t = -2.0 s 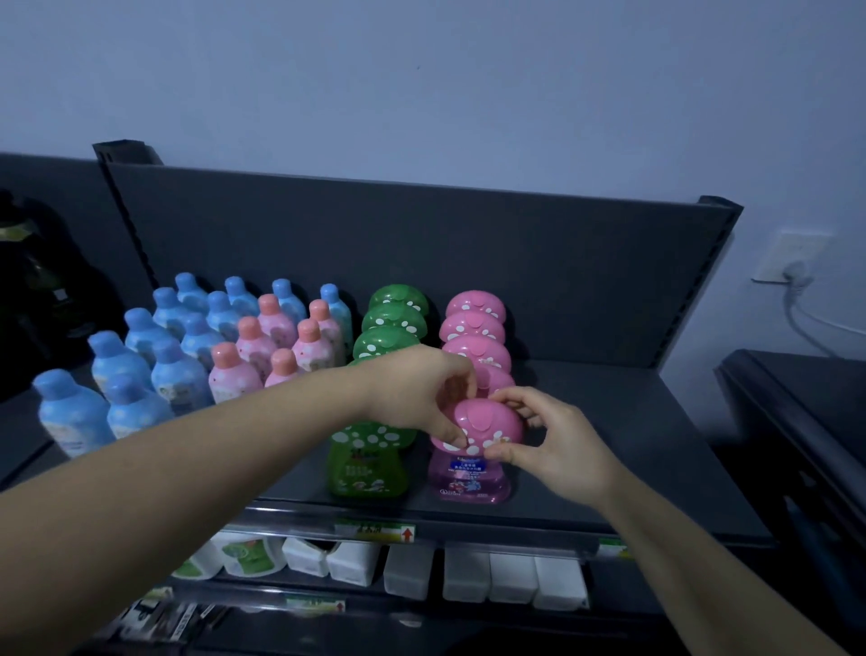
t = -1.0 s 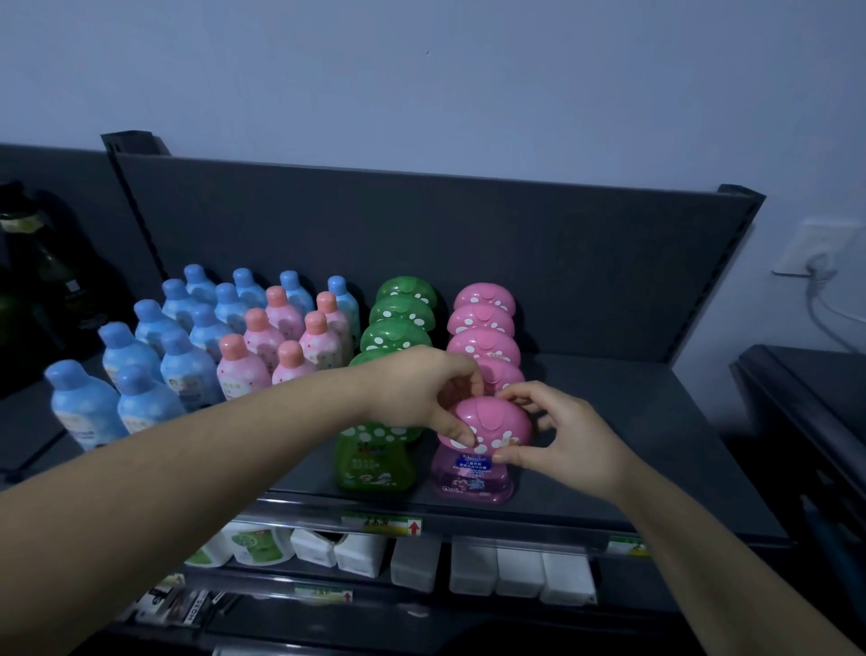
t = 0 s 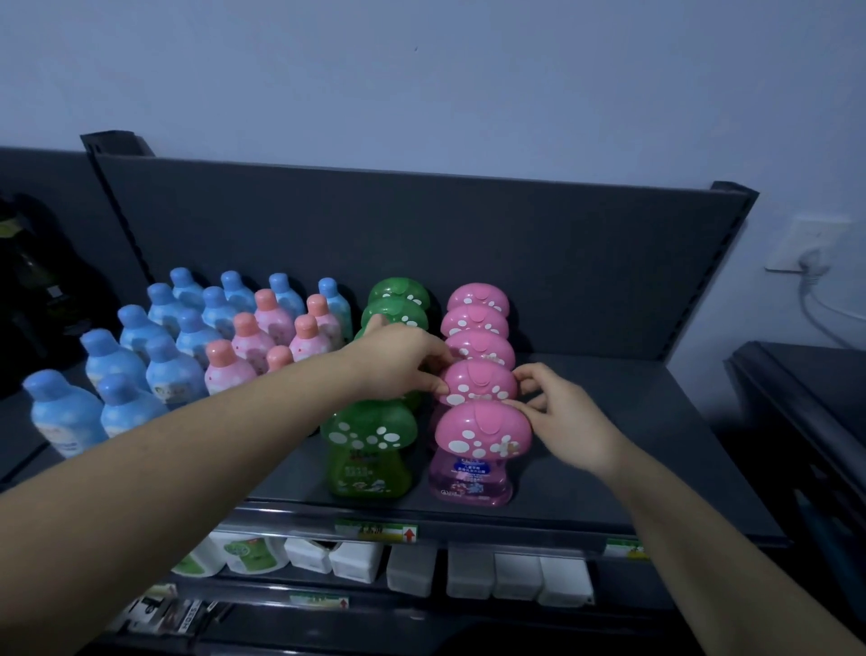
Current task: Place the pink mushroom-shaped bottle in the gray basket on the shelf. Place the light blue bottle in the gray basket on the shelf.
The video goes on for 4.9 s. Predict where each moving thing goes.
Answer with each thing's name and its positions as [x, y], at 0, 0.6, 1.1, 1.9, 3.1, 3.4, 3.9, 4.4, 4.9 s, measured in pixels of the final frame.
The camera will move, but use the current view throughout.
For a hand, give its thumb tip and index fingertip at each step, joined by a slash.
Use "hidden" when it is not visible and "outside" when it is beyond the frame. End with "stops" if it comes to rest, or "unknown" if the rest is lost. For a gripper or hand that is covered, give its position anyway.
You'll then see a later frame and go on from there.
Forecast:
pink mushroom-shaped bottle: [478, 453] [475, 450] [473, 450] [456, 433] stops
left hand: [451, 386]/[456, 359] [472, 435]/[465, 397] [472, 422]/[462, 396] [375, 338]/[386, 288] outside outside outside outside outside
right hand: [501, 402]/[504, 381] [500, 452]/[509, 422] [498, 443]/[500, 411] [451, 339]/[443, 288] outside outside outside outside outside

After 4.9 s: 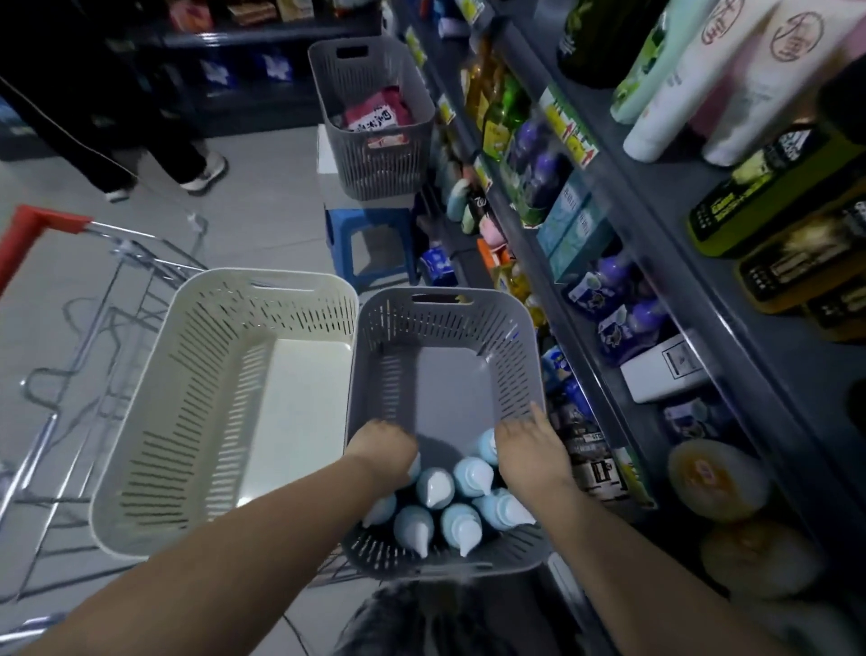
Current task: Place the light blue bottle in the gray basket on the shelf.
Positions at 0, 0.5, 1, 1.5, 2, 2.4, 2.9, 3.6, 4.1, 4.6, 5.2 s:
light blue pump bottle: [409, 467] [418, 428] [489, 427] [730, 592] outside hidden hidden hidden hidden hidden hidden
light blue pump bottle: [491, 446] [481, 437] [554, 439] outside outside hidden hidden hidden hidden hidden hidden
left hand: [408, 458]/[394, 454] [417, 422]/[421, 407] [490, 384]/[521, 389] [740, 530]/[793, 557] outside unknown
right hand: [516, 442]/[506, 421] [509, 436]/[494, 407] [608, 433]/[575, 398] outside/[836, 580] unknown

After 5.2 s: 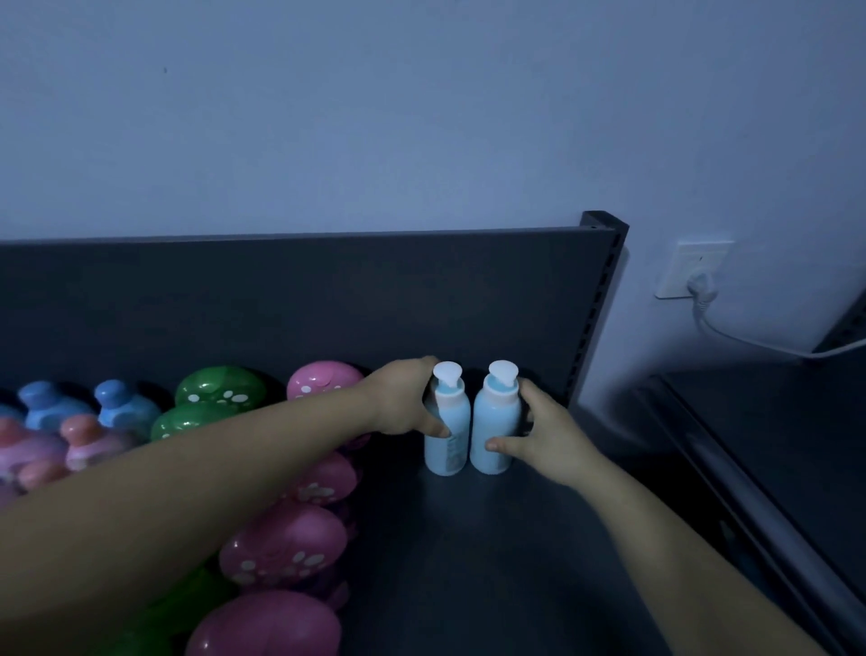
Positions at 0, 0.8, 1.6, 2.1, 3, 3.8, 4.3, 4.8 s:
light blue pump bottle: [448, 426] [432, 403] [436, 403] [442, 400] [461, 360] stops
light blue pump bottle: [495, 423] [493, 402] [497, 401] [505, 400] [484, 392] stops
left hand: [450, 432]/[441, 388] [433, 405]/[416, 376] [435, 406]/[417, 367] [431, 408]/[413, 361] outside unknown
right hand: [485, 447]/[491, 386] [486, 418]/[497, 374] [493, 414]/[507, 377] [502, 438]/[524, 373] [144, 430]/[119, 317] unknown

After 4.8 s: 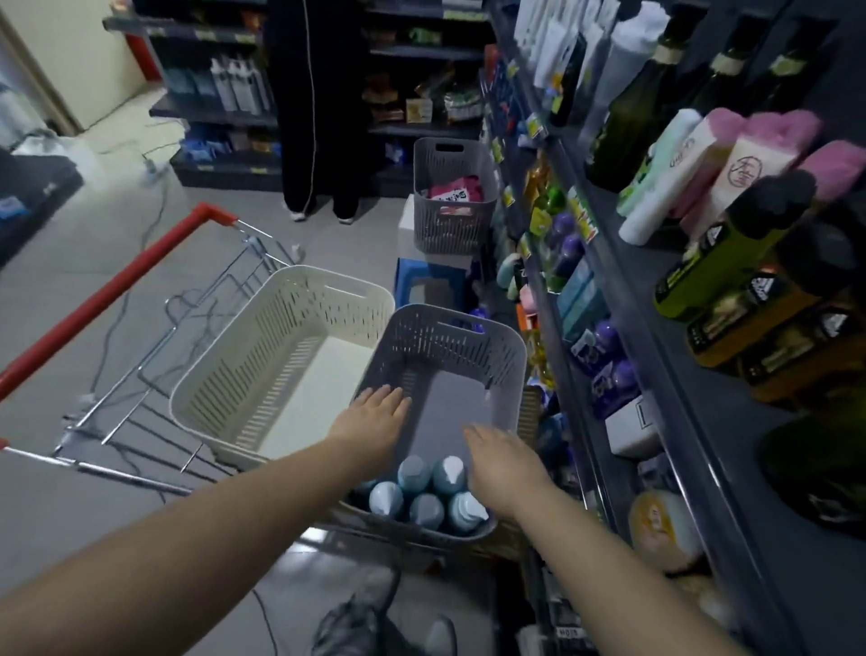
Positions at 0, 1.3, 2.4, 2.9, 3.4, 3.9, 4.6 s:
light blue pump bottle: [414, 475] [417, 439] outside hidden hidden hidden hidden
light blue pump bottle: [449, 475] [448, 448] outside hidden hidden hidden hidden
left hand: [394, 436]/[408, 386] [431, 435]/[427, 422] outside unknown
right hand: [476, 463]/[469, 425] [443, 439]/[459, 431] outside unknown

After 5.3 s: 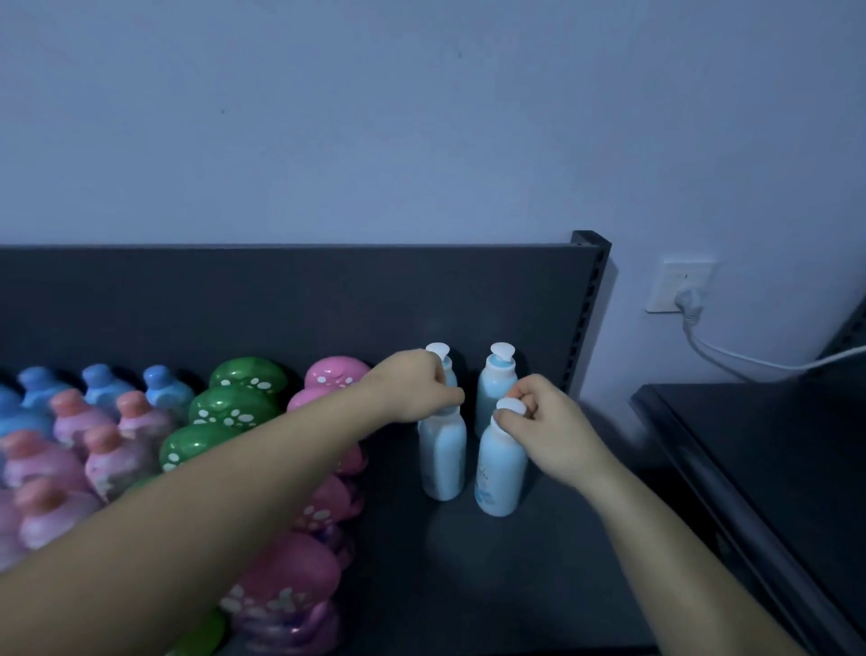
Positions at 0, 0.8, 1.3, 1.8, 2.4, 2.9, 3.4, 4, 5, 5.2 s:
light blue pump bottle: [442, 453] [443, 430] [445, 428] [447, 432] [449, 427] [450, 425] [457, 432] [457, 432] hidden hidden
light blue pump bottle: [501, 464] [501, 438] [500, 431] [502, 435] [504, 427] [505, 424] [514, 442] [514, 442] hidden hidden
left hand: [458, 393]/[426, 399] [445, 434]/[421, 413] [442, 430]/[422, 400] [448, 436]/[428, 399] [447, 429]/[431, 392] [445, 432]/[432, 390] [420, 417]/[407, 375] [18, 448]/outside unknown
right hand: [498, 410]/[507, 405] [485, 455]/[512, 409] [483, 445]/[509, 400] [485, 449]/[511, 403] [486, 443]/[513, 399] [489, 443]/[512, 403] [492, 421]/[516, 346] [175, 407]/[174, 314] outside unknown

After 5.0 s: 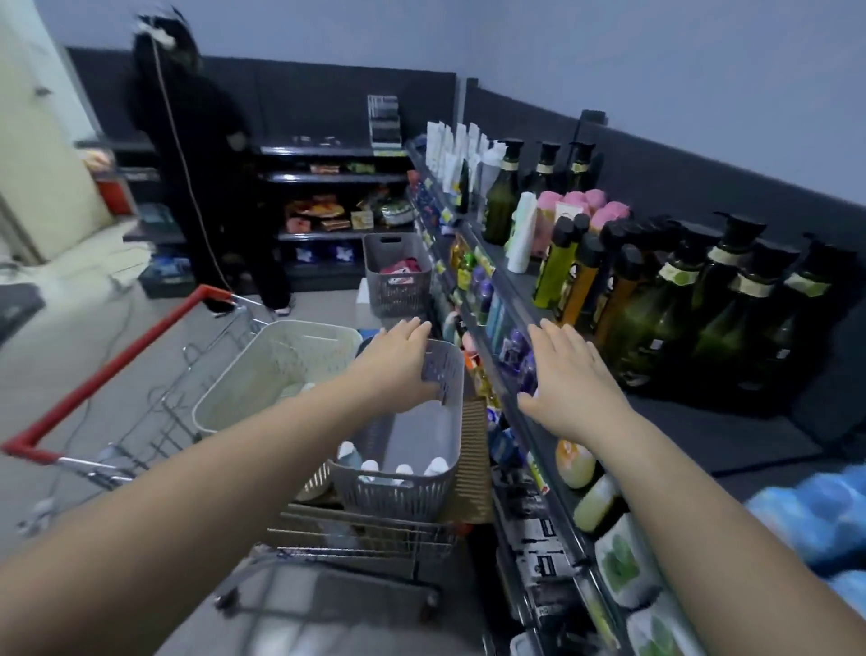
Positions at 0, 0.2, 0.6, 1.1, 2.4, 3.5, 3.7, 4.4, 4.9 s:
light blue pump bottle: [349, 456] [349, 456] [349, 456] [349, 456] [333, 418] [495, 344] [572, 403] outside hidden
light blue pump bottle: [369, 471] [369, 471] [369, 471] [369, 471] [366, 430] [538, 370] [629, 449] hidden hidden
left hand: [444, 382]/[429, 314] [397, 367]/[381, 316] [382, 375]/[368, 339] [354, 431]/[353, 420] [359, 412]/[358, 412] [538, 330]/[546, 320] [638, 385]/[670, 369] unknown
right hand: [515, 386]/[534, 316] [461, 363]/[470, 303] [425, 363]/[422, 316] [389, 441]/[392, 416] [358, 421]/[368, 418] [558, 328]/[573, 335] [662, 392]/[683, 405] unknown

